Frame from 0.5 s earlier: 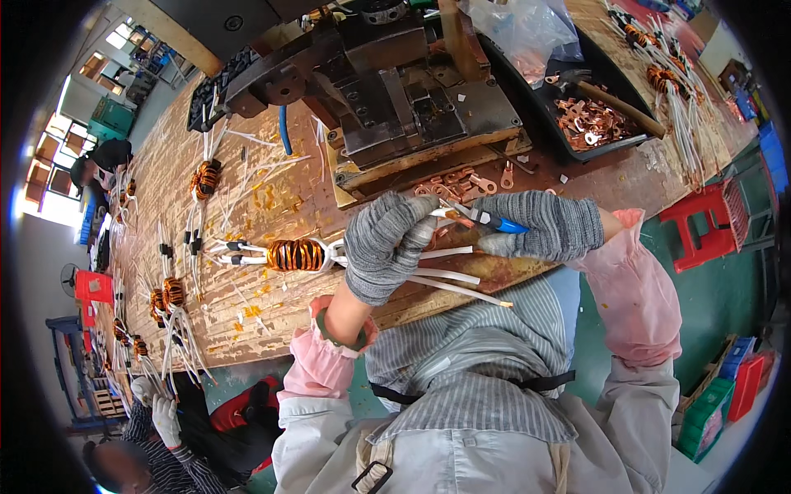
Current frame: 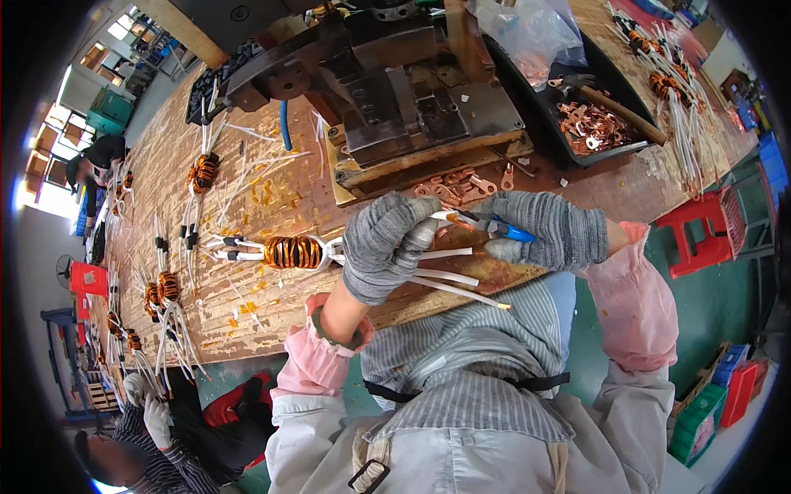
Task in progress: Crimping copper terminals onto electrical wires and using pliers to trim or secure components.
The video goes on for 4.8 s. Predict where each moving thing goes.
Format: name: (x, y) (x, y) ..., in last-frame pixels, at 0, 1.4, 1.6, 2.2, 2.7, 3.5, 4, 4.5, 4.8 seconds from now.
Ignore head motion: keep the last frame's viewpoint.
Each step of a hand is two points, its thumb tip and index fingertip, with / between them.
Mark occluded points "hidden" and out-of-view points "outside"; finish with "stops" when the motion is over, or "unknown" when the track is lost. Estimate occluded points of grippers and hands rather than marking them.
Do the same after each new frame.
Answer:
blue-handled cutting pliers: (496, 227) (493, 240) (488, 233) (532, 196) (502, 211) (477, 189) (470, 185) (594, 199) (587, 195)
left hand: (436, 224)/(435, 204) (433, 235)/(440, 220) (433, 232)/(434, 215) (430, 222)/(437, 210) (425, 191)/(432, 187) (415, 176)/(424, 186) (412, 173)/(423, 186) (444, 177)/(447, 167) (460, 188)/(451, 183)
right hand: (494, 253)/(477, 225) (488, 257)/(482, 234) (480, 246)/(481, 227) (498, 188)/(507, 181) (494, 211)/(504, 180) (471, 190)/(489, 162) (465, 188)/(484, 159) (583, 167)/(577, 172) (561, 194)/(568, 177)

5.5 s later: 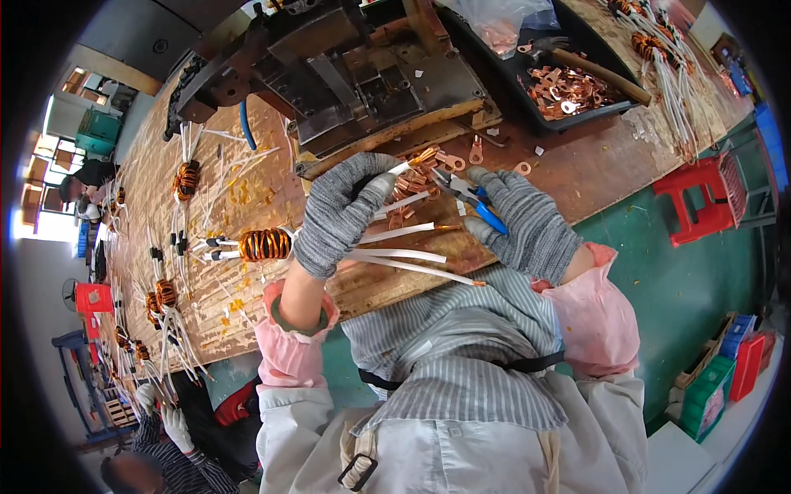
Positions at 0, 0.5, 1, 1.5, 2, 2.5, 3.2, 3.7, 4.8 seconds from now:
blue-handled cutting pliers: (477, 204) (442, 187) (461, 183) (453, 190) (437, 186) (539, 138) (560, 173) (549, 178) (683, 127)
left hand: (385, 181)/(395, 167) (391, 180)/(396, 165) (416, 181)/(400, 178) (396, 181)/(397, 163) (395, 176)/(393, 160) (395, 180)/(391, 164) (405, 214)/(414, 187) (406, 200)/(419, 184) (419, 199)/(417, 184)
right hand: (476, 219)/(477, 170) (438, 205)/(452, 164) (455, 181)/(469, 153) (457, 191)/(468, 142) (443, 194)/(459, 146) (535, 143)/(528, 139) (553, 172)/(567, 152) (554, 173)/(565, 150) (660, 115)/(670, 121)

